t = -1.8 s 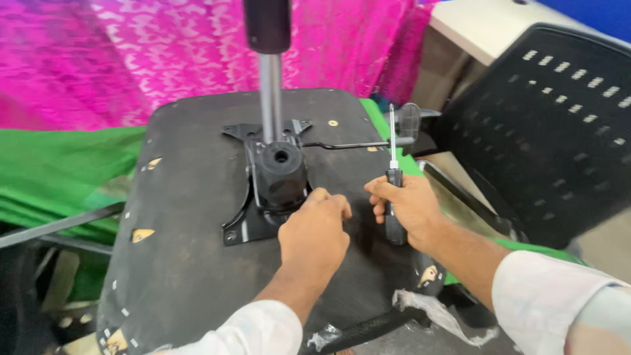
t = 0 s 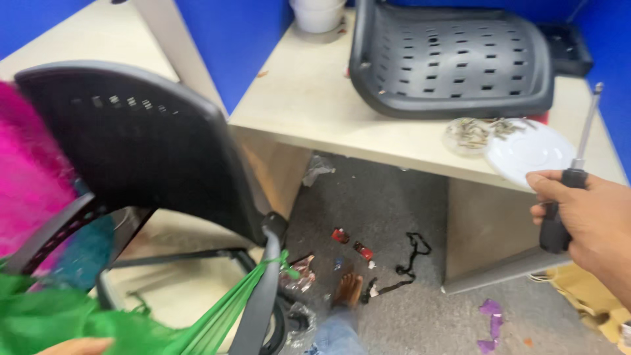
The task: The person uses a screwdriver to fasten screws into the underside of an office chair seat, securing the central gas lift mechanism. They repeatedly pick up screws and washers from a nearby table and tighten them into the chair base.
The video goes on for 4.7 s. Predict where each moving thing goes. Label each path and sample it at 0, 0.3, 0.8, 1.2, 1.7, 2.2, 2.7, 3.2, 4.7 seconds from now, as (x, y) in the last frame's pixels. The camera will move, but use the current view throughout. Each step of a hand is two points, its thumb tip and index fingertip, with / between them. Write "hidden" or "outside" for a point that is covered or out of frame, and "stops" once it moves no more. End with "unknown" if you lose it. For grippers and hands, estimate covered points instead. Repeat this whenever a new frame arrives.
black-handled screwdriver: (573, 177) (596, 178) (600, 133) (606, 153) (525, 173) (376, 347) outside outside outside
metal screw: hidden hidden hidden (562, 164) (498, 309) outside outside hidden hidden
left hand: (152, 313)/(162, 294) (462, 206)/(485, 203) (579, 142)/(578, 146) (560, 151)/(550, 157) (496, 179)/(492, 190) outside outside unknown
right hand: (531, 180)/(534, 180) (559, 180)/(559, 176) (579, 151)/(580, 152) (571, 160)/(564, 164) (499, 189)/(492, 187) outside outside outside outside

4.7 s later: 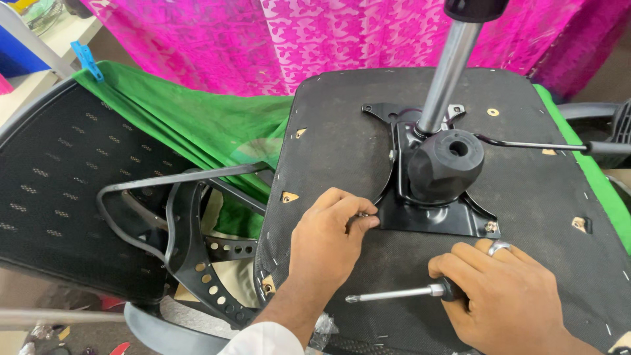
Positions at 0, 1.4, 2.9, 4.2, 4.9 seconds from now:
left hand: (374, 219)/(371, 210) (365, 220)/(373, 206) (372, 221)/(378, 206) (365, 216)/(374, 210) (358, 224)/(369, 201)

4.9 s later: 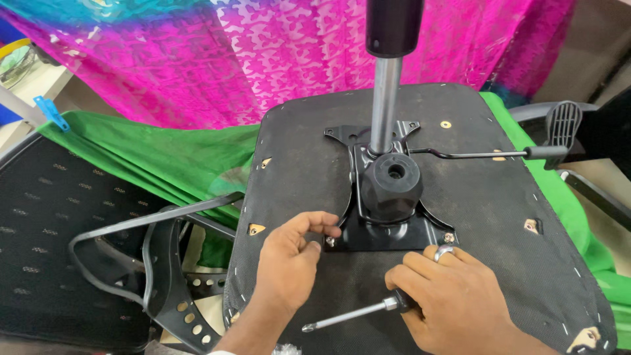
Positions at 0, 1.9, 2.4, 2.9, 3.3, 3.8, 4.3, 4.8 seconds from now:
black-handled screwdriver: (392, 303) hidden hidden hidden outside (487, 218) (487, 218) (460, 215)
gas lift mechanism with mounting plate: (385, 177) (385, 177) (385, 177) (385, 177) (385, 177) (368, 180) (379, 174) (378, 175)
left hand: (325, 243)/(334, 219) (348, 213)/(344, 194) unknown

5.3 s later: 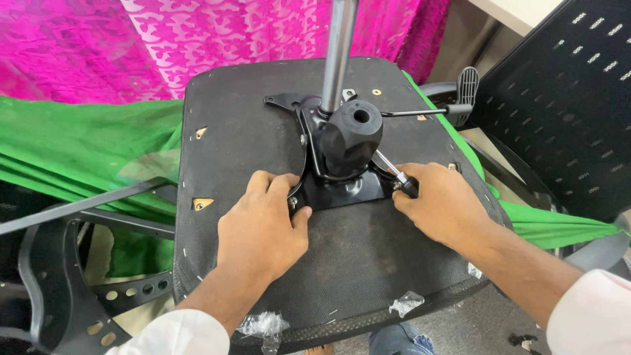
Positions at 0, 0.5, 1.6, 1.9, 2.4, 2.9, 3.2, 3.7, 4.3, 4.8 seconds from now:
black-handled screwdriver: (404, 181) (405, 183) (402, 180) (402, 180) (411, 182) outside outside outside outside outside
gas lift mechanism with mounting plate: (340, 138) (340, 138) (336, 137) (338, 136) (341, 131) (265, 82) stops
left hand: (306, 212)/(293, 179) (307, 211)/(293, 181) (301, 205)/(297, 173) (303, 203)/(300, 171) (309, 205)/(309, 174) (487, 264)/(503, 240) outside outside outside outside
right hand: (395, 197)/(393, 174) (398, 194)/(395, 172) (392, 191)/(393, 170) (395, 191)/(394, 172) (406, 197)/(405, 171) outside outside outside outside outside

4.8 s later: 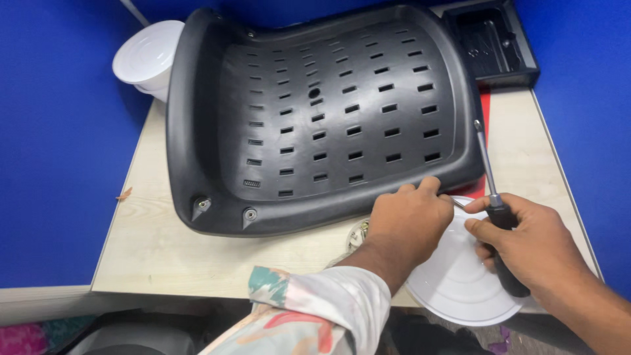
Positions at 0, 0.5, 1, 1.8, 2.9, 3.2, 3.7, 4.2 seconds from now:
black-handled screwdriver: (498, 209) (501, 195) (305, 308) outside outside outside outside outside
metal screw: (458, 204) (455, 200) hidden hidden outside outside outside hidden
left hand: (427, 226)/(440, 213) (443, 199)/(430, 191) outside outside outside unknown
right hand: (471, 223)/(473, 216) (458, 213)/(456, 193) outside/(284, 317) outside outside outside outside outside

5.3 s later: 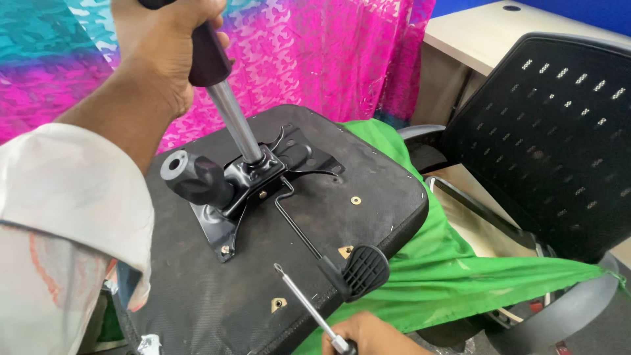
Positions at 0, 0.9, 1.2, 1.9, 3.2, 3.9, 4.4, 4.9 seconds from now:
black-handled screwdriver: (325, 327) (395, 185) (361, 169) (365, 167) (366, 171) (364, 173) (365, 173) (354, 170)
gas lift mechanism with mounting plate: (251, 173) (252, 188) (252, 188) (252, 188) (254, 185) (252, 190) stops
left hand: (218, 4)/outside (238, 188)/(206, 181) (220, 266)/(213, 257) (174, 237)/(173, 221) (215, 181)/(179, 157) (212, 192)/(177, 165) (216, 192)/(183, 163) (217, 194)/(174, 174)
right hand: outside (370, 192)/(369, 193) (341, 174)/(336, 173) (345, 171)/(343, 173) (344, 176)/(342, 176) (343, 179)/(340, 181) (343, 176)/(340, 180) (331, 180)/(334, 181)

